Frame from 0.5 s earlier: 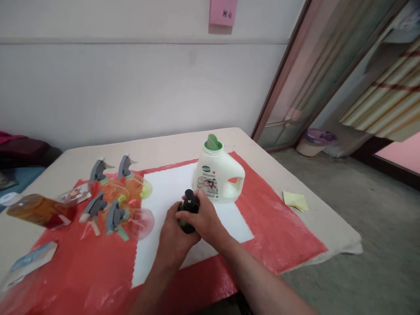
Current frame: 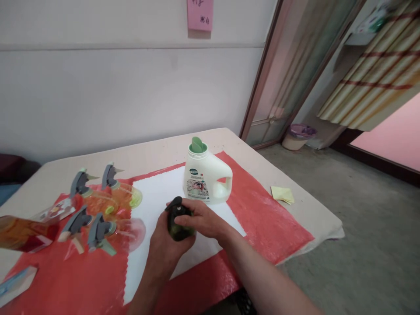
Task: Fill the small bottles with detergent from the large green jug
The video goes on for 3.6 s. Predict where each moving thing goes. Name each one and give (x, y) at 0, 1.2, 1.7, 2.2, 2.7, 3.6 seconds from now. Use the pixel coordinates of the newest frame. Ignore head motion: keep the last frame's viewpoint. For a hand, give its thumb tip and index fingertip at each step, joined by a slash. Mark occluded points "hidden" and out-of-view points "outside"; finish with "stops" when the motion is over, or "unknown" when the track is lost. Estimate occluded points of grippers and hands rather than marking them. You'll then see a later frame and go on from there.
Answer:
dark green pump bottle: (178, 224) (224, 153) hidden hidden hidden hidden
clear pink spray bottle body: (131, 234) (131, 234) (131, 234) (131, 228) (186, 216) (124, 216)
grey spray head with green trigger: (99, 232) (99, 232) (99, 232) (96, 237) (186, 189) (169, 198)
left hand: (192, 231)/(176, 208) (173, 218)/(170, 211) (169, 225)/(172, 218) (152, 254)/(141, 247) (190, 234)/(158, 207) (109, 221)/(98, 210)
right hand: (171, 225)/(168, 210) (223, 145)/(226, 145) (233, 151)/(236, 144) (105, 243)/(104, 226) (175, 202)/(176, 195) (173, 207)/(176, 204)

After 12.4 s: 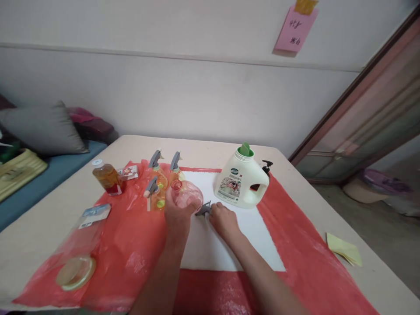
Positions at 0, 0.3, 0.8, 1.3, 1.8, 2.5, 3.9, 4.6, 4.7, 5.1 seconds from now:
clear pink spray bottle body: (187, 196) (203, 203) (221, 216) (220, 214) (220, 216) (223, 216) (243, 225) (241, 222) (237, 217) (240, 217)
grey spray head with green trigger: (204, 209) (284, 183) (296, 192) (241, 196) (238, 196) (241, 195) (285, 191) (289, 188) (286, 189) (291, 189)
left hand: (196, 198)/(179, 186) (212, 212)/(201, 192) (223, 228)/(218, 201) (225, 228)/(217, 200) (222, 229)/(216, 202) (226, 229)/(216, 202) (235, 217)/(243, 218) (231, 214)/(236, 215) (248, 229)/(226, 206) (254, 237)/(221, 204)
right hand: (213, 213)/(210, 210) (275, 192)/(275, 186) (277, 202)/(277, 195) (233, 205)/(230, 198) (230, 205)/(228, 197) (231, 203)/(229, 196) (272, 196)/(262, 196) (273, 195)/(259, 194) (272, 193)/(259, 191) (280, 191)/(264, 190)

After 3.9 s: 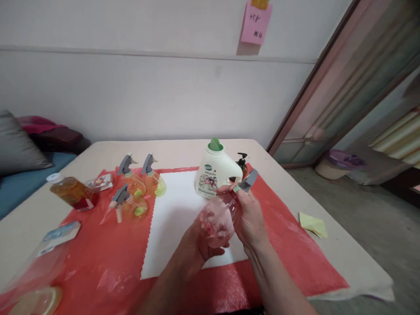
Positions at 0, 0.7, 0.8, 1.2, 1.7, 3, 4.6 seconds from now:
clear pink spray bottle body: (217, 221) (216, 218) (212, 215) (215, 214) (263, 177) (253, 169) (253, 169)
grey spray head with green trigger: (247, 182) (248, 179) (247, 181) (251, 180) (278, 159) (265, 154) (265, 154)
clear yellow spray bottle body: (136, 208) (136, 208) (136, 208) (136, 208) (136, 208) hidden (187, 206)
grey spray head with peach trigger: (120, 197) (120, 197) (120, 197) (120, 197) (120, 197) hidden (377, 178)
left hand: (205, 215)/(217, 214) (202, 212)/(212, 212) (219, 225)/(200, 205) (225, 232)/(194, 204) (216, 223)/(195, 200) (181, 234)/(179, 225) (173, 202)/(186, 202)
right hand: (238, 189)/(229, 190) (236, 188)/(225, 189) (237, 185)/(227, 185) (244, 183)/(231, 184) (269, 161)/(269, 163) unknown

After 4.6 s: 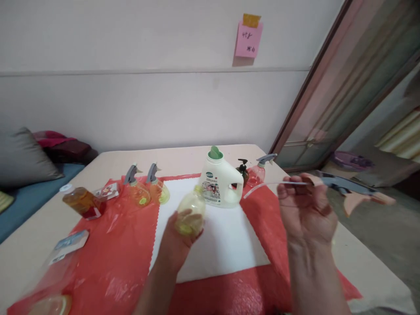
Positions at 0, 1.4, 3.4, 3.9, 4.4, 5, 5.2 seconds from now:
large pale green detergent jug: (219, 180) (227, 184) hidden (268, 193) stops
clear yellow spray bottle body: (190, 213) (186, 211) (196, 221) stops
grey spray head with peach trigger: (348, 187) hidden (178, 208) stops
left hand: (177, 209)/(189, 209) (192, 215)/(178, 199) (200, 234)/(194, 208) stops
right hand: (311, 181)/(297, 177) (235, 179)/(235, 176) unknown

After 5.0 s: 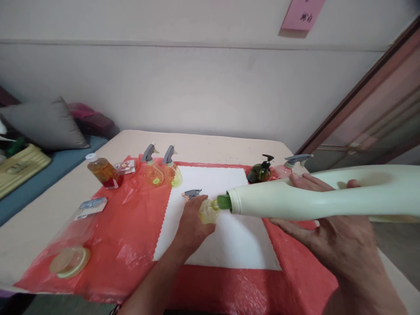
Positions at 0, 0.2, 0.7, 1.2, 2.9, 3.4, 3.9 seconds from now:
large pale green detergent jug: (322, 196) (321, 196) (320, 196) (321, 196) (307, 196) (238, 171) (236, 171)
clear yellow spray bottle body: (209, 211) (209, 210) (209, 211) (209, 211) (204, 206) (173, 190) (162, 190)
left hand: (210, 225)/(208, 197) (210, 225)/(207, 197) (210, 225)/(207, 198) (209, 225)/(207, 198) (209, 218)/(202, 192) (179, 190)/(169, 181) (170, 186)/(160, 180)
right hand: (273, 211)/(294, 175) (273, 212)/(293, 176) (273, 212)/(296, 177) (273, 211)/(294, 177) (270, 201)/(283, 186) (258, 168)/(255, 165) (195, 196)/(197, 196)

